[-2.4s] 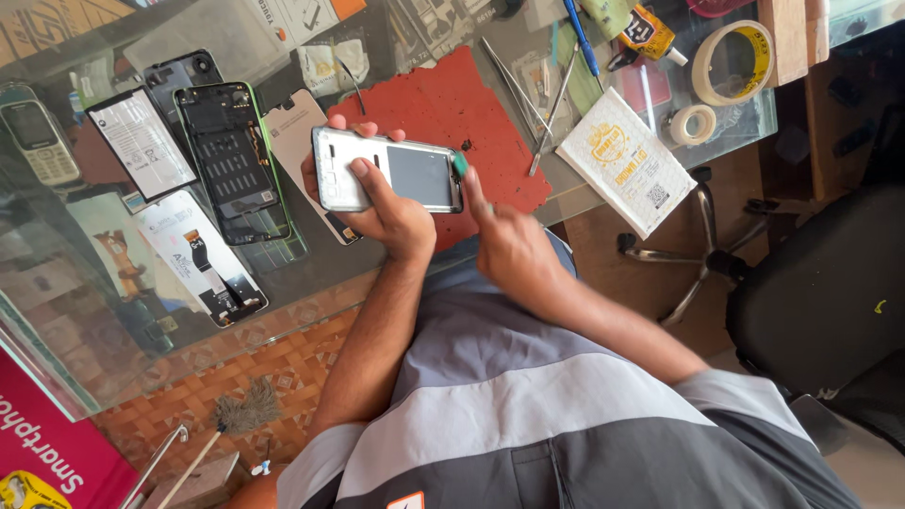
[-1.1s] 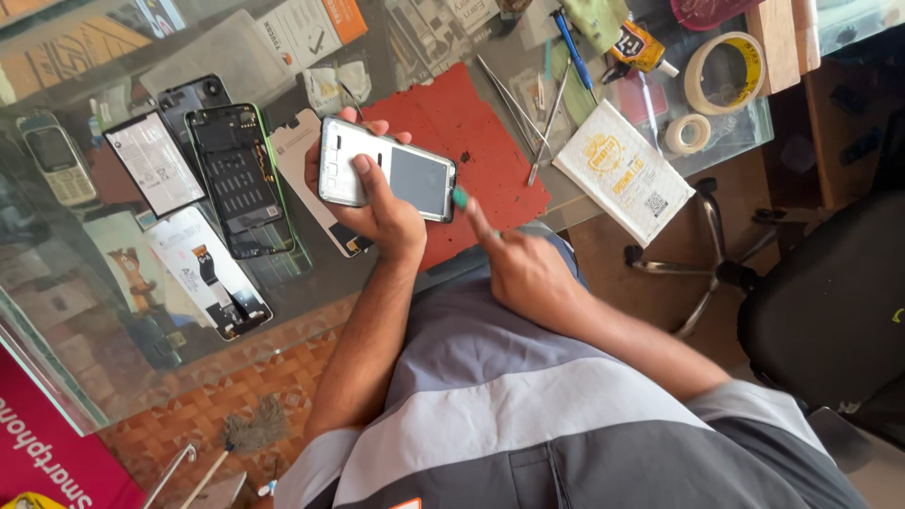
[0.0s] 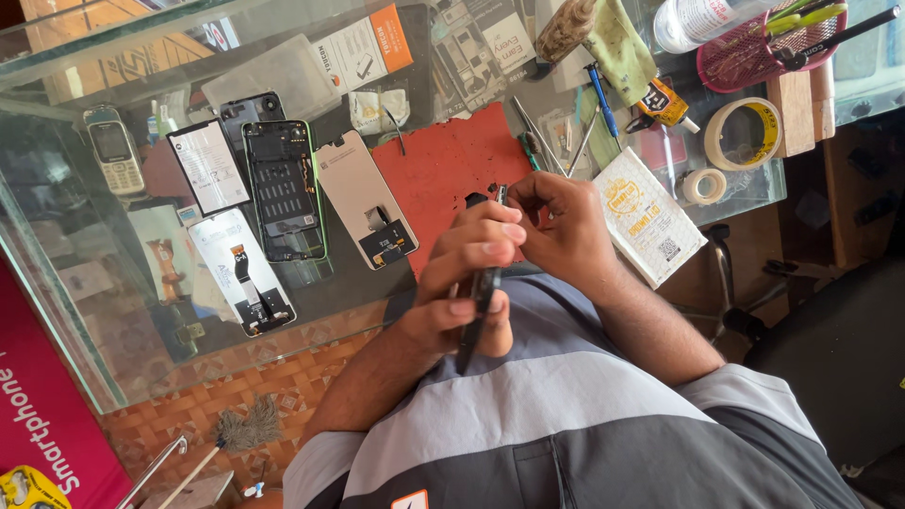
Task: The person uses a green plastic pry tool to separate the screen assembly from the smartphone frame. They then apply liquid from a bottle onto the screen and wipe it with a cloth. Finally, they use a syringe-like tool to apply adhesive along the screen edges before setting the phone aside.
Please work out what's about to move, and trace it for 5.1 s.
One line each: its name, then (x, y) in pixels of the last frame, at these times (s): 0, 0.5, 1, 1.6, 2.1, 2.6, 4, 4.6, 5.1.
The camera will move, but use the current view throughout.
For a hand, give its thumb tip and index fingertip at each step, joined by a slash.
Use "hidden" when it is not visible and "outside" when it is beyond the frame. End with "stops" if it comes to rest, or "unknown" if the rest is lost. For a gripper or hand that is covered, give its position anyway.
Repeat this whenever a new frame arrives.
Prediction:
smartphone frame with silver plate: (484, 283) (480, 282) (432, 269) (492, 306) (544, 306) (500, 308) (410, 173) (423, 173) (433, 174)
grimy squeeze bottle with needle nozzle: (564, 31) (564, 31) (564, 31) (564, 31) (564, 31) (564, 31) (564, 31) (575, 88) (548, 190)
left hand: (507, 288)/(472, 300) (502, 287)/(463, 287) (428, 286)/(352, 281) (513, 376)/(473, 360) (569, 350)/(547, 357) (518, 390)/(488, 362) (453, 194)/(431, 147) (476, 197)/(418, 132) (483, 197)/(463, 144)
right hand: (507, 214)/(518, 209) (511, 211)/(527, 204) (524, 203)/(513, 207) (515, 215)/(517, 215) (513, 229)/(528, 219) (524, 219)/(534, 221) (552, 94)/(628, 37) (549, 116)/(578, 70) (544, 212)/(554, 175)

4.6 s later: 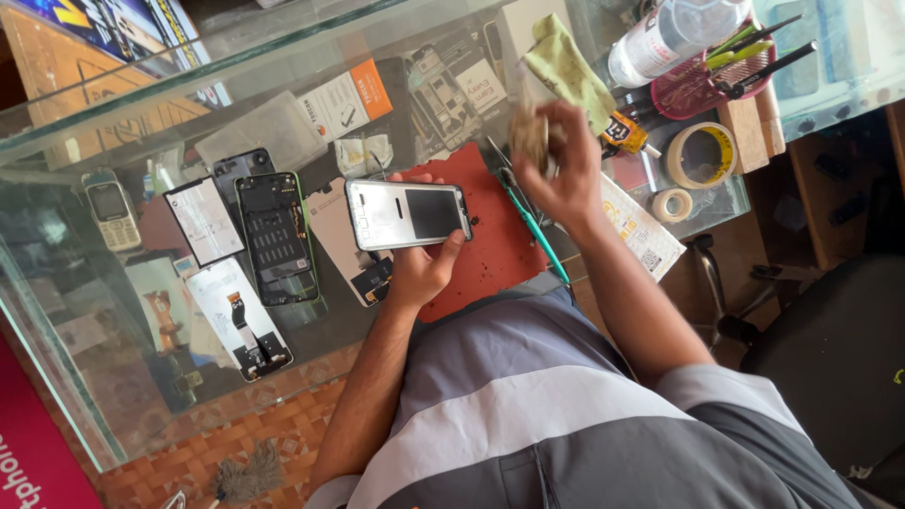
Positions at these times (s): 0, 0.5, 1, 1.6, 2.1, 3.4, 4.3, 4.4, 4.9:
smartphone frame with silver plate: (407, 213) (417, 214) (417, 215) (412, 214) (396, 218) (411, 243) (429, 251) (432, 247) (437, 245)
grimy squeeze bottle with needle nozzle: (532, 139) (529, 227) (529, 227) (529, 229) (539, 229) (535, 254) (518, 267) (504, 292) (490, 306)
left hand: (459, 232)/(400, 176) (466, 232)/(442, 184) (464, 234)/(446, 190) (457, 232)/(406, 180) (419, 220)/(404, 184) (367, 221)/(407, 194) (349, 223)/(439, 197) (349, 217)/(446, 194) (355, 214)/(451, 194)
right hand: (520, 154)/(541, 112) (523, 242)/(530, 206) (522, 241)/(529, 205) (525, 245)/(528, 210) (535, 244)/(538, 207) (539, 269)/(531, 229) (525, 286)/(516, 239) (512, 309)/(499, 265) (497, 322)/(481, 279)

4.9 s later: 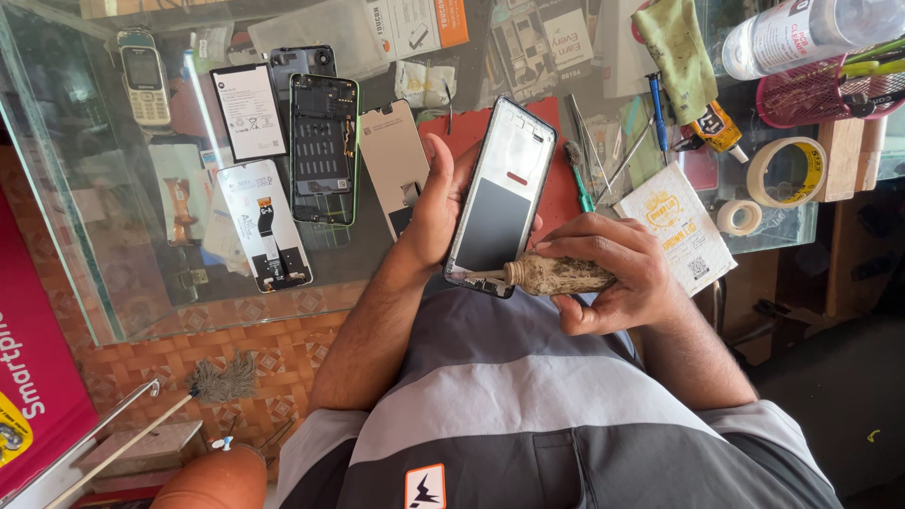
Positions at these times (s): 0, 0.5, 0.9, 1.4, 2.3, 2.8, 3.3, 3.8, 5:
smartphone frame with silver plate: (501, 197) (502, 198) (500, 197) (501, 197) (512, 213) (505, 208) (502, 203) (517, 216) (420, 124)
grimy squeeze bottle with needle nozzle: (560, 274) (569, 255) (560, 273) (559, 272) (628, 175) (645, 173) (662, 184) (645, 183) (583, 247)
left hand: (426, 139)/(528, 145) (424, 139)/(528, 142) (423, 140)/(530, 147) (425, 140)/(528, 146) (438, 151)/(544, 162) (428, 147)/(538, 168) (430, 151)/(532, 165) (464, 170)/(546, 178) (345, 182)/(433, 76)
right hand: (551, 292)/(546, 244) (562, 269)/(560, 222) (554, 292)/(551, 243) (553, 288)/(551, 240) (609, 192)/(628, 141) (629, 189)/(648, 142) (647, 197)/(671, 153) (626, 197)/(650, 145) (572, 263)/(577, 217)

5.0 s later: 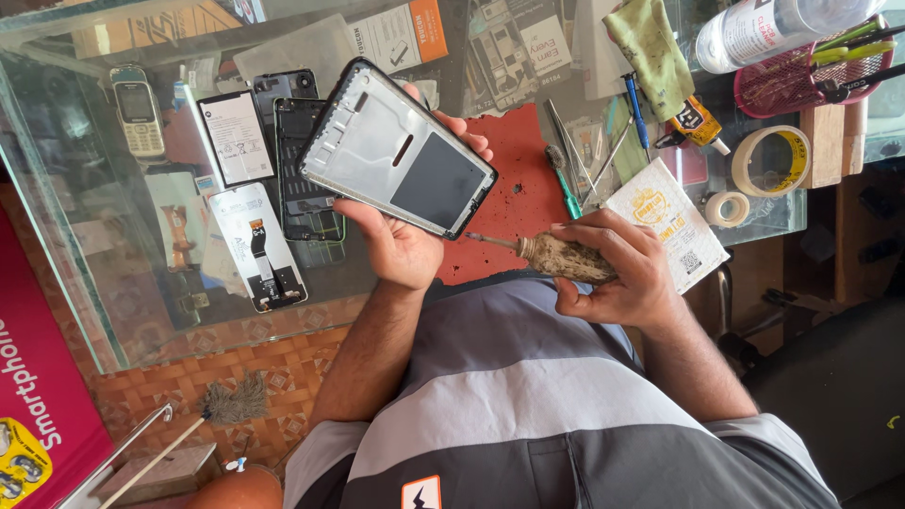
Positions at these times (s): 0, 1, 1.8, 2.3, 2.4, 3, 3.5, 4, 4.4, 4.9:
smartphone frame with silver plate: (399, 150) (402, 152) (447, 188) (449, 191) (450, 191) (447, 191) (447, 190) (447, 190) (463, 201) (505, 189)
green toothbrush: (568, 195) (568, 195) (568, 195) (587, 184) (580, 182) (550, 184) (546, 169) (547, 166) (581, 178) (568, 165)
grimy squeeze bottle with needle nozzle: (568, 257) (568, 261) (624, 50) stops
left hand: (328, 212)/(410, 102) (332, 208)/(417, 106) (488, 217)/(423, 153) (488, 209)/(430, 170) (487, 208)/(432, 169) (489, 206)/(439, 157) (487, 207)/(442, 154) (489, 206)/(448, 156) (504, 214)/(449, 188) (496, 244)/(506, 188)
right hand: (561, 272)/(561, 227) (558, 276)/(559, 232) (603, 90)/(663, 40) (570, 197)/(572, 170) (561, 200)/(555, 155) (554, 202)/(522, 163) (550, 194)/(513, 150) (548, 200)/(515, 149) (542, 203)/(554, 153) (533, 175)/(525, 112)

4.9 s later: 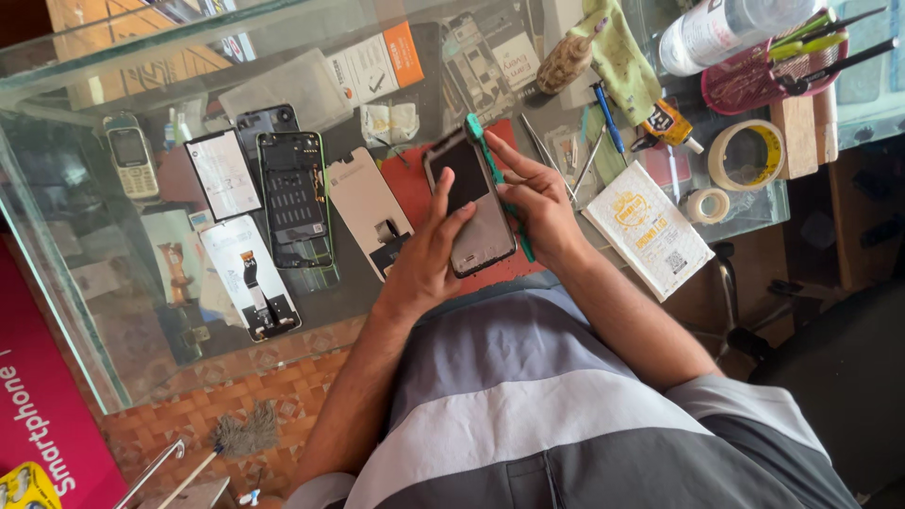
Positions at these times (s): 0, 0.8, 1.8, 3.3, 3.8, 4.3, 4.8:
smartphone frame with silver plate: (470, 202) (457, 217) (457, 218) (440, 195) (441, 186) (442, 189) (439, 178)
green toothbrush: (499, 178) (488, 199) (479, 187) (515, 245) (526, 251) (540, 270) (545, 254)
left hand: (469, 256)/(467, 202) (438, 173)/(434, 169) (432, 167)/(426, 160) (407, 153)/(399, 143) (411, 140)/(405, 131) (414, 143)/(404, 134) (411, 135)/(402, 125)
right hand: (495, 186)/(482, 126) (478, 211)/(467, 165) (497, 212)/(473, 162) (537, 272)/(508, 227) (546, 277)/(512, 224) (557, 292)/(522, 251) (561, 278)/(528, 233)

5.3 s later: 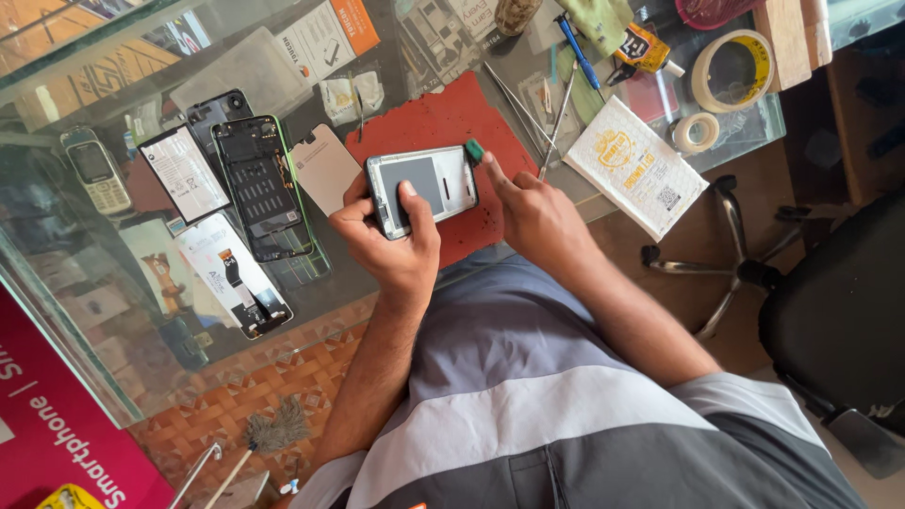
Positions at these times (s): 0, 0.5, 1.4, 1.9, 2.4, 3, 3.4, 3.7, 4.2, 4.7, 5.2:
smartphone frame with silver plate: (421, 189) (420, 195) (426, 202) (438, 201) (436, 198) (411, 164) (410, 165) (404, 129) (426, 146) (423, 141) (419, 145)
green toothbrush: (495, 175) (503, 212) (524, 201) (456, 150) (499, 225) (489, 260) (485, 269) (500, 207) (456, 117) (448, 97) (514, 229)
left hand: (409, 185)/(377, 201) (400, 193)/(371, 212) (399, 166)/(374, 163) (420, 151)/(405, 146) (417, 149)/(404, 146) (383, 141)/(362, 136) (380, 156)/(356, 151) (393, 188)/(337, 187) (439, 173)/(424, 173) (433, 163)/(424, 172) (431, 169)/(421, 189)
right hand: (507, 200)/(486, 151) (524, 241)/(500, 186) (540, 231)/(512, 178) (469, 172)/(451, 122) (524, 252)/(488, 205) (504, 283)/(473, 237) (506, 276)/(475, 230) (495, 223)/(485, 173) (460, 147)/(448, 92) (456, 129)/(437, 74) (519, 257)/(497, 206)

